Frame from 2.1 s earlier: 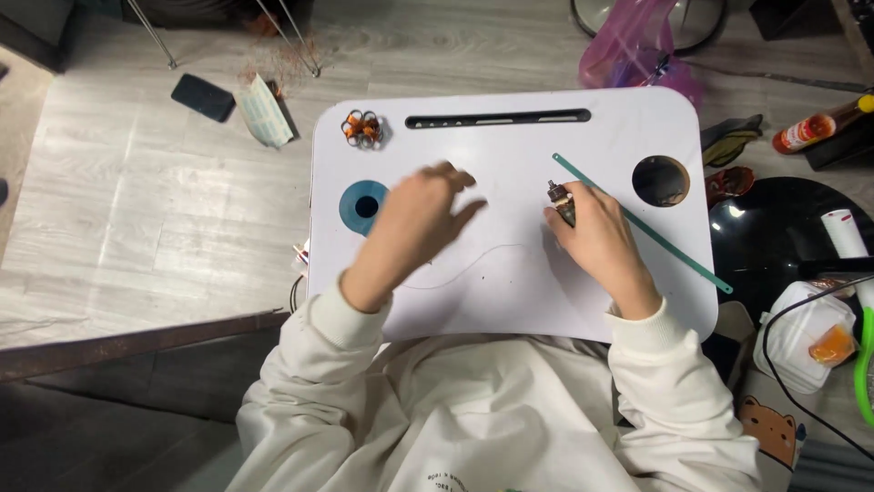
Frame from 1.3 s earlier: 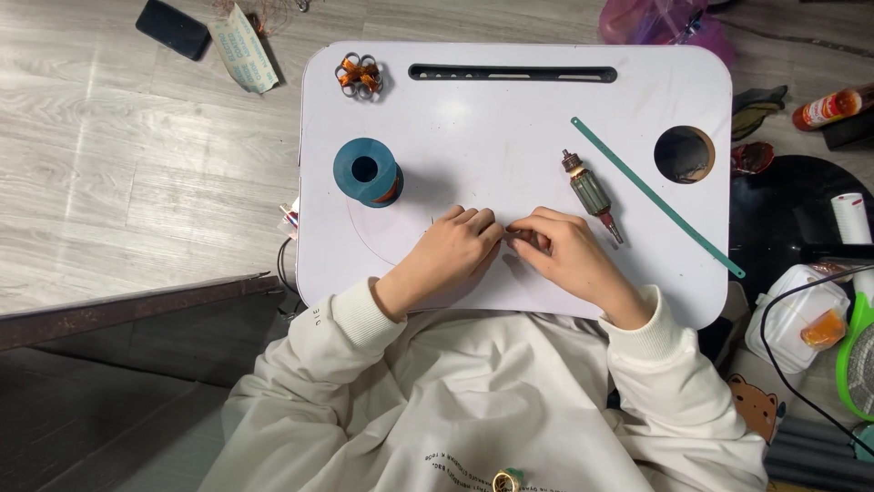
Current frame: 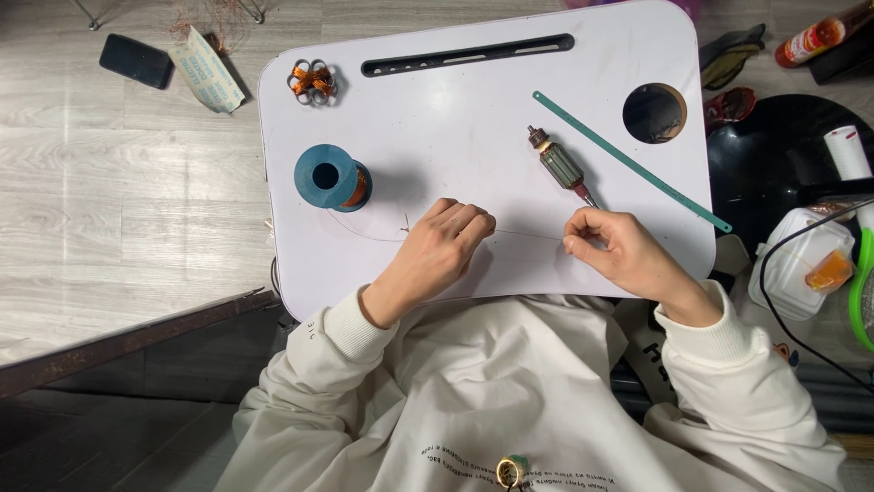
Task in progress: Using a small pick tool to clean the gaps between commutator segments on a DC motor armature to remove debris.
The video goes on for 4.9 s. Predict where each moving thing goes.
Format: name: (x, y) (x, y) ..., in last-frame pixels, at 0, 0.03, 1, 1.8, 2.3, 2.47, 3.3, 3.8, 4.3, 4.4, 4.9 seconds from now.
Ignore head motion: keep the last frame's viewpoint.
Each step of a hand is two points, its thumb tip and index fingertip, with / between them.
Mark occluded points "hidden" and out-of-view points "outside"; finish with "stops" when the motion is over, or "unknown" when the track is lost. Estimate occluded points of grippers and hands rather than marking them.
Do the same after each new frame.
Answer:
DC motor armature: (560, 165) (560, 165) (560, 165) (552, 159) (551, 227) (557, 218) (515, 165) (529, 161) stops
thin copper wire: (511, 232) (512, 233) (544, 245) (490, 189) (531, 191) (534, 185) (398, 143) hidden hidden hidden hidden
left hand: (487, 226)/(483, 234) (489, 227)/(484, 234) (546, 250)/(552, 235) (480, 182)/(494, 175) (512, 195)/(529, 188) (513, 188)/(531, 181) (432, 117)/(435, 125) (466, 129)/(466, 129) (468, 141)/(469, 135) (463, 143)/(463, 135) (461, 163)/(458, 132)
right hand: (566, 240)/(567, 247) (568, 240)/(569, 247) (549, 244)/(555, 248) (535, 165)/(552, 146) (551, 226)/(532, 200) (556, 219)/(536, 189) (494, 176)/(502, 125) (508, 174)/(512, 133) (504, 175)/(512, 127) (501, 174)/(511, 126) (502, 169)/(521, 111)

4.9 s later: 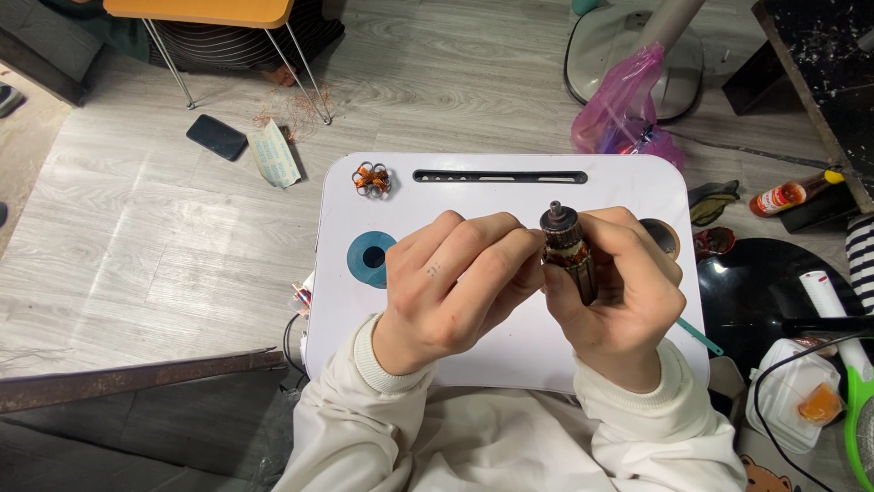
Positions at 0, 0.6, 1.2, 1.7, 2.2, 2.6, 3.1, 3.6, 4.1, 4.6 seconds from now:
DC motor armature: (569, 256) (569, 258) (583, 253) (599, 253) (610, 259) (601, 263) (599, 262) (599, 260) (595, 265) (595, 268)
left hand: (534, 253)/(528, 234) (536, 257)/(525, 238) (548, 251)/(545, 245) (559, 267)/(566, 250) (574, 265)/(574, 259) (572, 260)/(565, 253) (572, 262)/(561, 254) (569, 264)/(562, 251) (575, 274)/(565, 250) (577, 273)/(576, 245)
right hand: (550, 263)/(562, 226) (546, 260)/(568, 223) (566, 251)/(571, 232) (590, 257)/(582, 238) (600, 252)/(583, 246) (601, 264)/(576, 256) (595, 263)/(576, 259) (594, 261)/(570, 258) (593, 266)/(566, 272) (593, 271)/(567, 271)

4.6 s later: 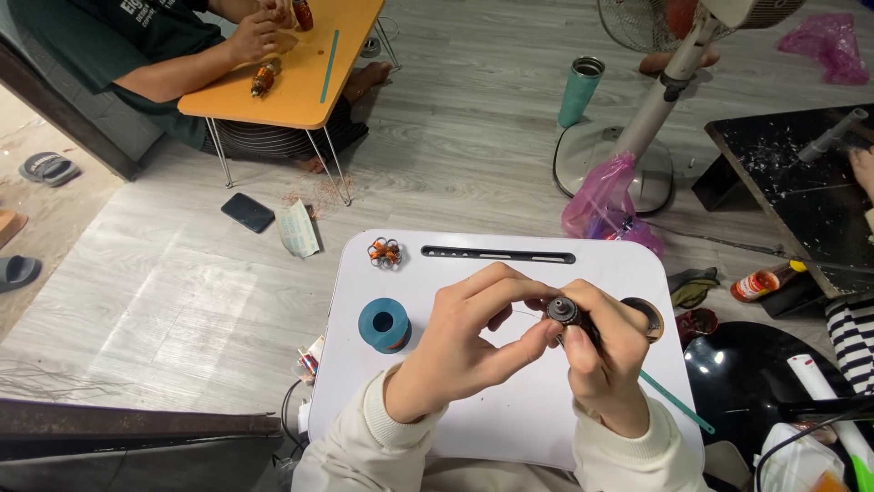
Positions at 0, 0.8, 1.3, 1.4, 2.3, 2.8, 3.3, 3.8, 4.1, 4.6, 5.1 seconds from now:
left hand: (558, 322)/(556, 299) (550, 332)/(554, 305) (550, 325)/(547, 303) (551, 327)/(548, 305) (558, 334)/(557, 306) (551, 325)/(555, 317) (552, 326)/(545, 319) (554, 323)/(553, 316) (549, 319)/(557, 321) (540, 324)/(547, 324) (542, 325)/(542, 323)

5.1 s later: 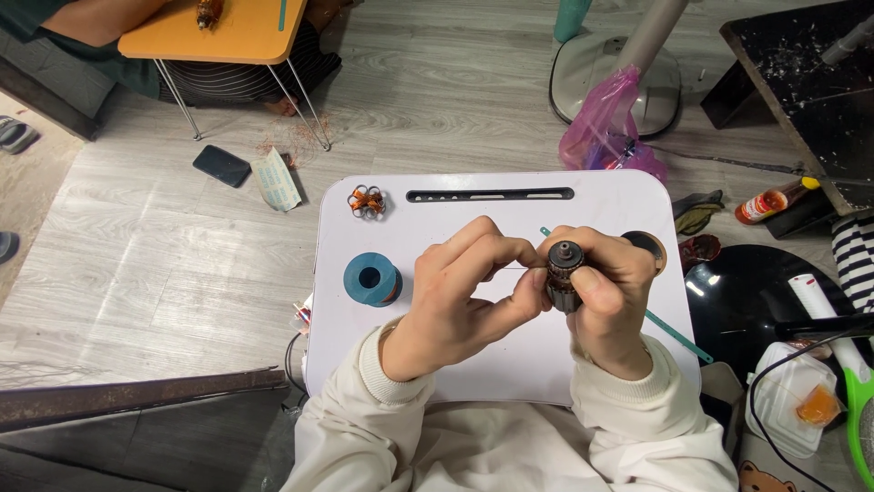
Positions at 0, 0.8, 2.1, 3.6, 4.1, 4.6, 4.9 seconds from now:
DC motor armature: (564, 275) (570, 286) (547, 260) (563, 223) (550, 235) (550, 240) (555, 243)
left hand: (533, 268)/(533, 266) (535, 271)/(529, 272) (493, 234)/(523, 240) (522, 226)/(523, 224) (524, 223)/(517, 233) (522, 221)/(509, 232) (527, 221)/(514, 238)
right hand: (572, 272)/(549, 274) (570, 287)/(556, 293) (546, 243)/(564, 267) (546, 216)/(550, 238) (548, 212)/(550, 246) (551, 210)/(538, 240) (557, 219)/(544, 248)

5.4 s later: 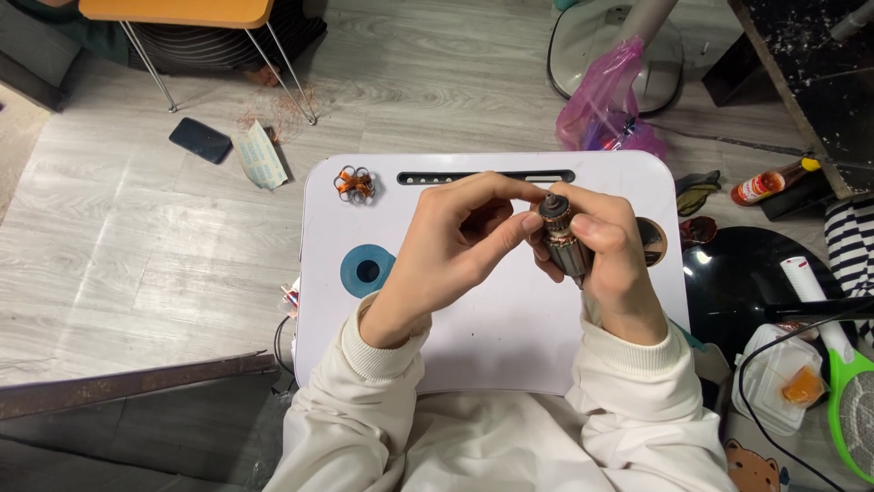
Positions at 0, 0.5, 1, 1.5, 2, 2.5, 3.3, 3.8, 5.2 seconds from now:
DC motor armature: (564, 241) (567, 243) (568, 245) (568, 247) (568, 247) (566, 244) (563, 242) (557, 224) (549, 214)
left hand: (539, 215)/(539, 210) (541, 220)/(544, 218) (540, 224)/(543, 218) (540, 229)/(548, 215) (540, 227)/(547, 214) (539, 226)/(543, 211) (544, 228)/(556, 199) (530, 215)/(540, 189) (522, 199)/(527, 178)
right hand: (570, 221)/(551, 242) (570, 224)/(554, 247) (572, 231)/(551, 247) (569, 233)/(541, 247) (569, 228)/(539, 246) (571, 230)/(533, 241) (533, 276)/(565, 209) (529, 247)/(556, 201) (524, 244)/(548, 177)

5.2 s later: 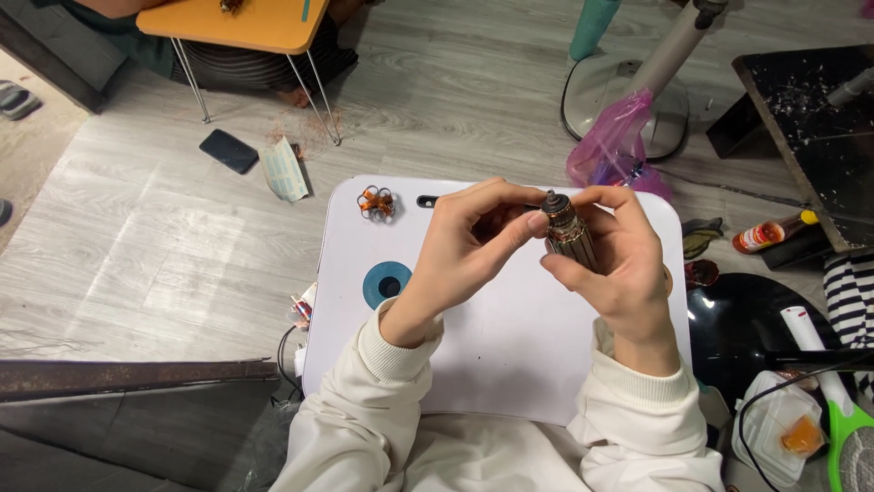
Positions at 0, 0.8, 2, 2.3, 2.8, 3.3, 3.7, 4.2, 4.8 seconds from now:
DC motor armature: (568, 235) (562, 248) (570, 237) (574, 234) (569, 235) (563, 244) (575, 265) (573, 257) (588, 270)
left hand: (547, 217)/(552, 198) (545, 221)/(557, 201) (535, 221)/(546, 204) (528, 219)/(536, 224) (531, 220)/(536, 225) (529, 224)/(529, 228) (536, 238)/(555, 214) (540, 240)/(565, 217) (557, 261)/(568, 226)
right hand: (543, 261)/(569, 202) (572, 232)/(533, 226) (553, 245)/(560, 211) (555, 241)/(566, 209) (561, 239)/(560, 217) (576, 236)/(546, 228) (585, 237)/(541, 258) (557, 274)/(557, 236) (575, 290)/(569, 253)

